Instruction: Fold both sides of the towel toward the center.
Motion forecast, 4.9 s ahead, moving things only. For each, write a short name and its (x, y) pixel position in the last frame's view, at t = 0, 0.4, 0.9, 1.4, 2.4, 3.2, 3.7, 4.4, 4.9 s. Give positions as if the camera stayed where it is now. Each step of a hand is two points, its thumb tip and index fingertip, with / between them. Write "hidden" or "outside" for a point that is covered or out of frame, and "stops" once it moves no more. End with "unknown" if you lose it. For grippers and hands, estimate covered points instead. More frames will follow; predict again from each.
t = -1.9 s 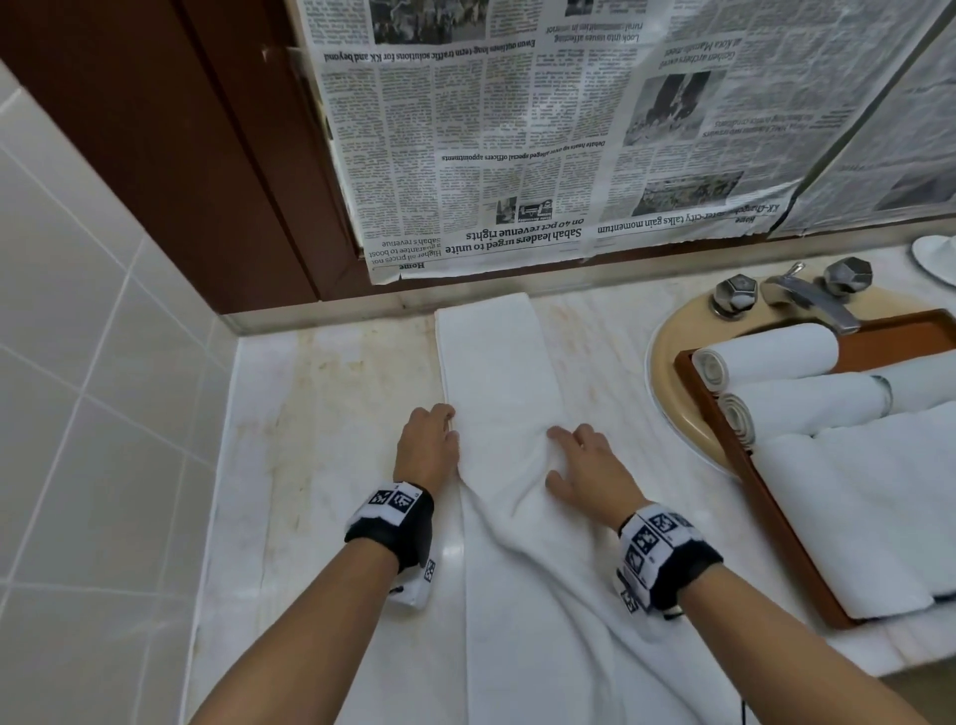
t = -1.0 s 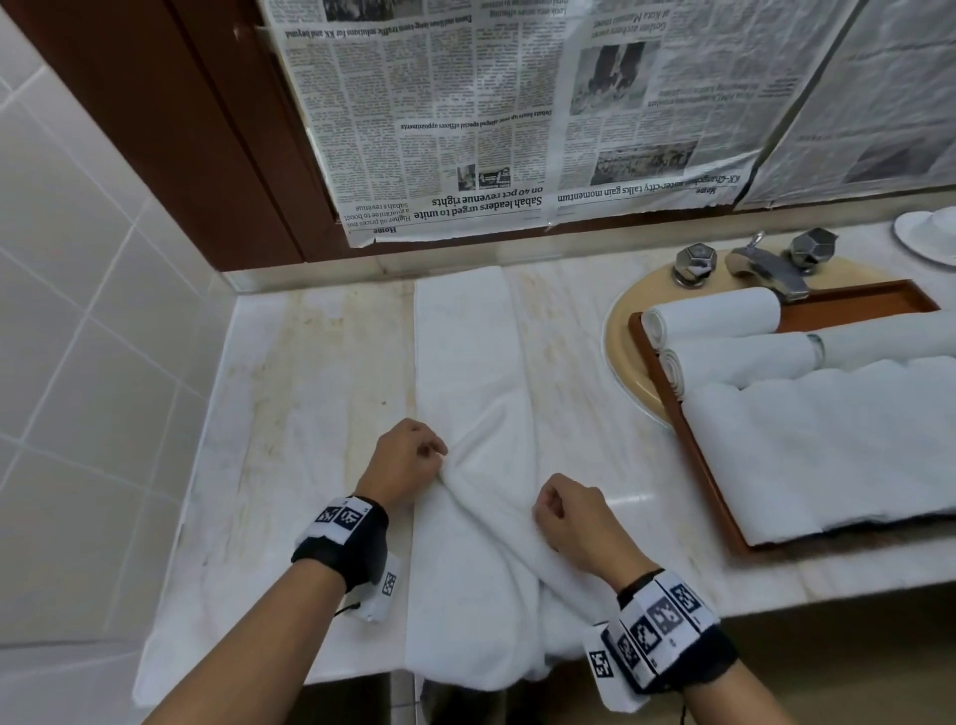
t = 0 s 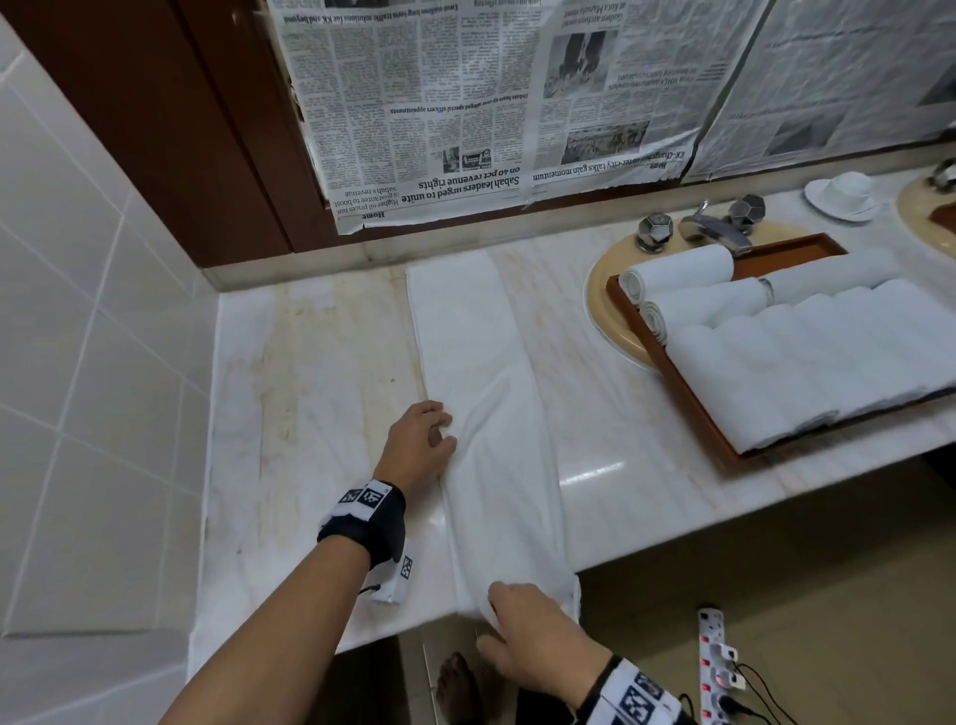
white towel: (490, 426) (491, 434) (494, 432) (496, 431) (484, 408) (472, 374) (468, 366) (478, 400) (488, 416)
left hand: (447, 440)/(449, 426) (453, 450)/(451, 426) (458, 453)/(454, 430) (464, 450)/(443, 414) (471, 389)/(457, 365) (447, 341)/(437, 322) (437, 299)/(432, 279) (424, 358)/(410, 334) (464, 379)/(448, 356)
right hand: (478, 636)/(487, 614) (540, 478)/(564, 488) (544, 459)/(547, 444) (547, 435)/(555, 434) (498, 400)/(486, 380) (476, 337)/(468, 319) (460, 293)/(454, 276) (511, 336)/(511, 309) (497, 365)/(493, 337)

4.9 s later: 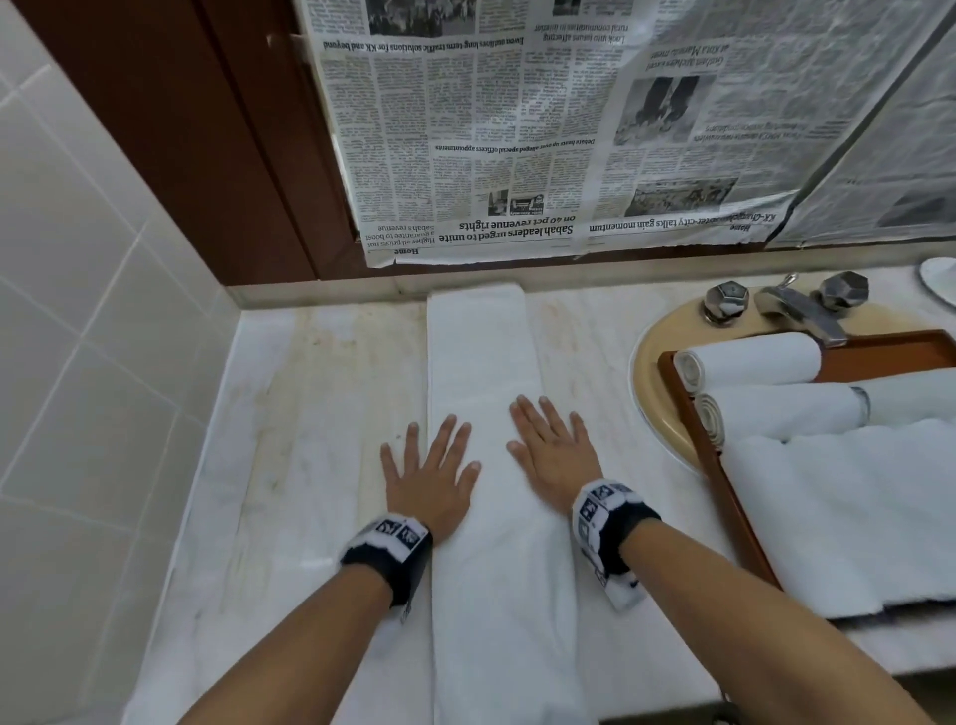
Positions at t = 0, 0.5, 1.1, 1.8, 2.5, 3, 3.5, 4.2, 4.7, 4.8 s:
white towel: (496, 501) (501, 504) (500, 496) (508, 499) (505, 526) (511, 547) (520, 566) (518, 557) (508, 547) (509, 549)
left hand: (474, 457)/(462, 421) (486, 466)/(477, 428) (494, 484)/(488, 446) (462, 545)/(457, 501) (494, 635)/(493, 627) (478, 649)/(484, 642) (449, 694)/(484, 698) outside (467, 684)/(460, 611) (465, 667)/(455, 600)
right hand: (515, 441)/(517, 404) (523, 486)/(520, 442) (516, 488)/(509, 449) (582, 554)/(573, 506) (593, 715)/(606, 707) outside outside outside (580, 695)/(580, 615) (591, 699)/(588, 613)

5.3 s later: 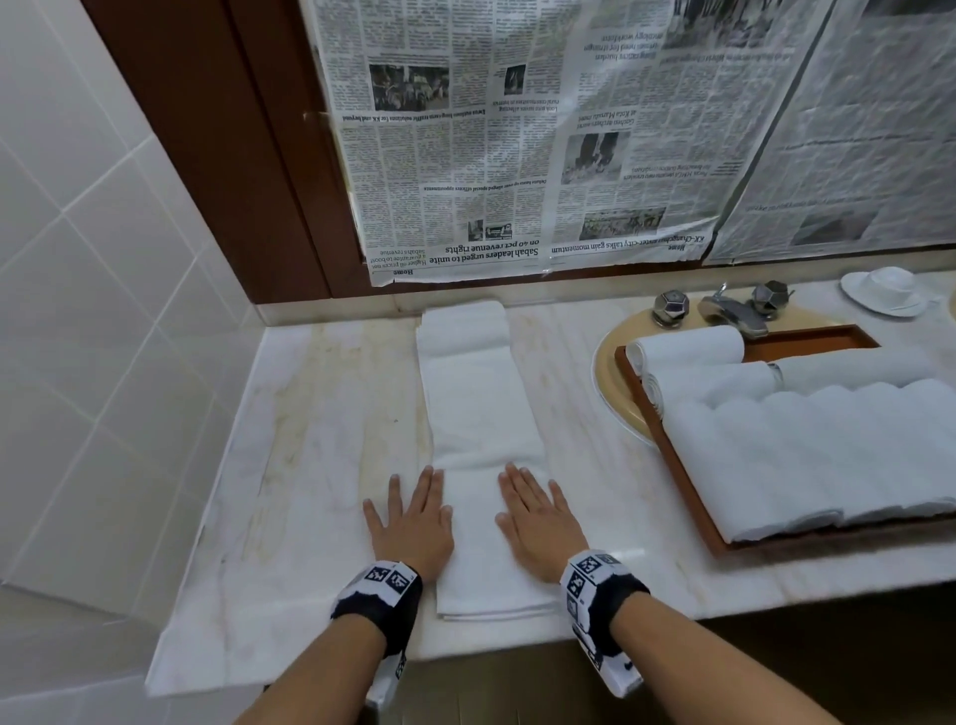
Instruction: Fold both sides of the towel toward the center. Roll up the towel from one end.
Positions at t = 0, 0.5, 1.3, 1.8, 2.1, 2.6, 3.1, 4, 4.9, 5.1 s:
left hand: (445, 505)/(435, 469) (484, 591)/(483, 563) (460, 561)/(460, 555) (480, 599)/(465, 578) (458, 567)/(461, 559) (488, 616)/(474, 589) (456, 557)/(454, 552) (484, 581)/(466, 577) (491, 570)/(483, 555) (493, 563)/(485, 547)
right hand: (497, 508)/(504, 471) (534, 596)/(525, 566) (527, 547)/(524, 542) (541, 600)/(532, 580) (528, 557)/(519, 546) (530, 598)/(531, 591) (530, 553)/(525, 548) (533, 568)/(530, 565) (529, 604)/(536, 577) (523, 560)/(521, 545)

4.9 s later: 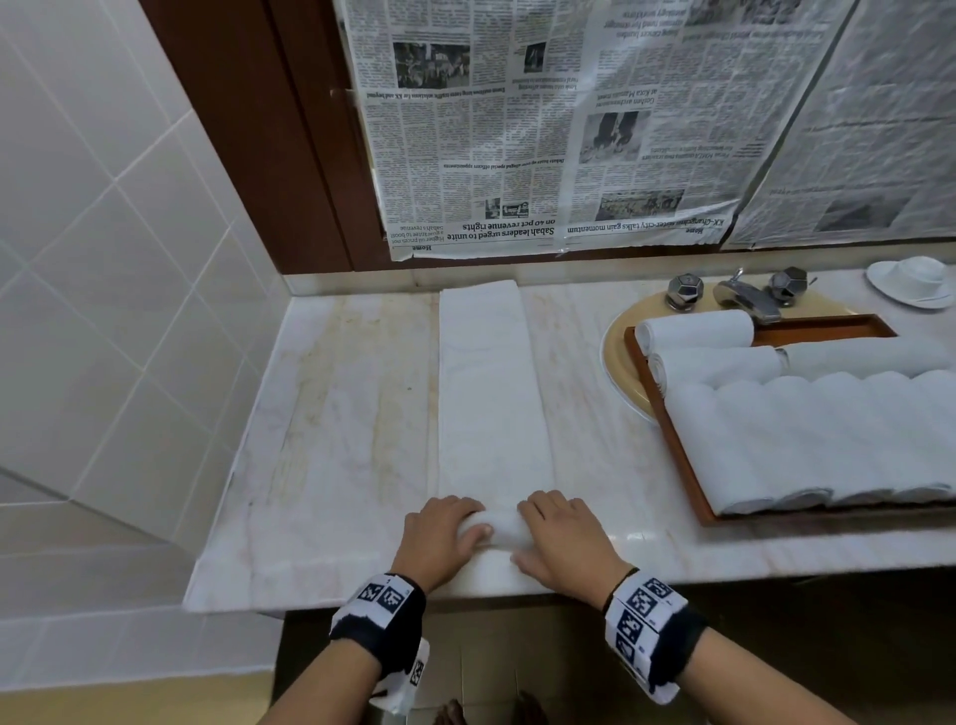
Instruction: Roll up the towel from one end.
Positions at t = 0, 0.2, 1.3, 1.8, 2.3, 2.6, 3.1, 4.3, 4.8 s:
white towel: (493, 429) (494, 430) (494, 440) (495, 448) (494, 450) (494, 452) (497, 454) (496, 466) (497, 466)
left hand: (489, 525)/(484, 513) (491, 519)/(486, 506) (493, 512)/(487, 507) (493, 541)/(486, 531) (502, 556)/(496, 522) (504, 523)/(497, 498) (502, 540)/(479, 498) (494, 551)/(484, 508) (501, 542)/(489, 498)
right hand: (523, 558)/(532, 536) (521, 519)/(520, 507) (515, 563)/(522, 529) (521, 529)/(523, 511) (508, 538)/(519, 514) (512, 574)/(520, 525) (511, 526)/(520, 496) (508, 540)/(523, 513) (507, 541)/(515, 506)

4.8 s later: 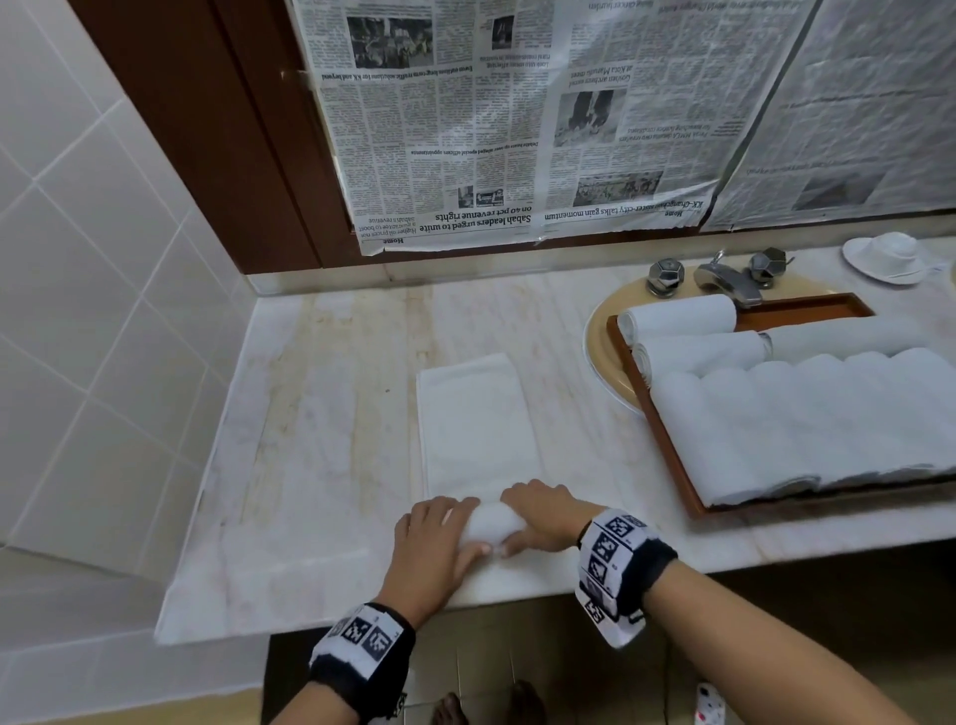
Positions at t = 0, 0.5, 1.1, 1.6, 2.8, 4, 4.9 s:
white towel: (482, 469) (482, 486) (486, 491) (484, 499) (487, 521) (485, 522) (503, 531)
left hand: (489, 550)/(476, 503) (499, 575)/(479, 507) (493, 576)/(475, 512) (484, 559)/(474, 497) (485, 576)/(471, 502) (490, 556)/(471, 482) (488, 575)/(471, 510)
right hand: (496, 548)/(503, 509) (499, 550)/(505, 505) (501, 545)/(502, 505) (512, 578)/(514, 523) (507, 560)/(506, 511) (505, 558)/(506, 496) (512, 561)/(524, 514)

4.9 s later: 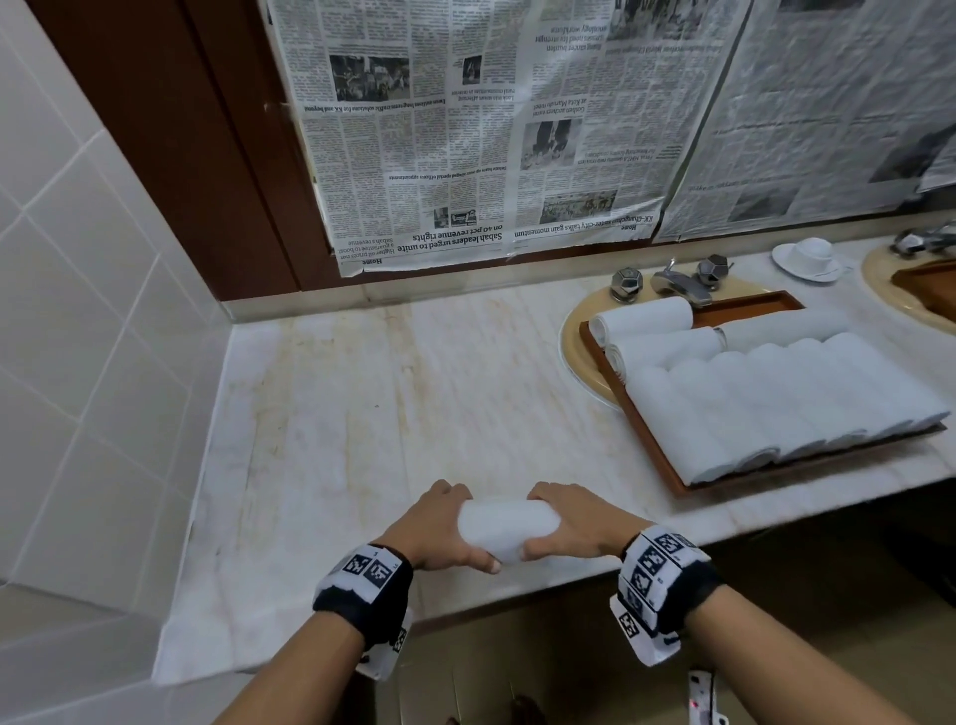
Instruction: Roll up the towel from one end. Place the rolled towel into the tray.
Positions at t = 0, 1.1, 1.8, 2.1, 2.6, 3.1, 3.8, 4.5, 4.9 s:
white towel: (506, 526) (757, 316) (750, 294) (751, 299) (746, 309) (738, 314) (727, 318) (729, 317) (735, 313)
left hand: (498, 568)/(474, 510) (734, 333)/(717, 297) (735, 312)/(712, 291) (735, 319)/(709, 302) (735, 326)/(698, 320) (720, 321)/(685, 320) (706, 326)/(686, 311) (720, 325)/(689, 316) (707, 318)/(690, 301)
right hand: (519, 552)/(524, 509) (790, 326)/(777, 300) (774, 297)/(762, 275) (776, 297)/(762, 280) (768, 302)/(756, 295) (762, 302)/(769, 307) (741, 302)/(747, 310) (764, 298)/(766, 299) (783, 303)/(772, 294)

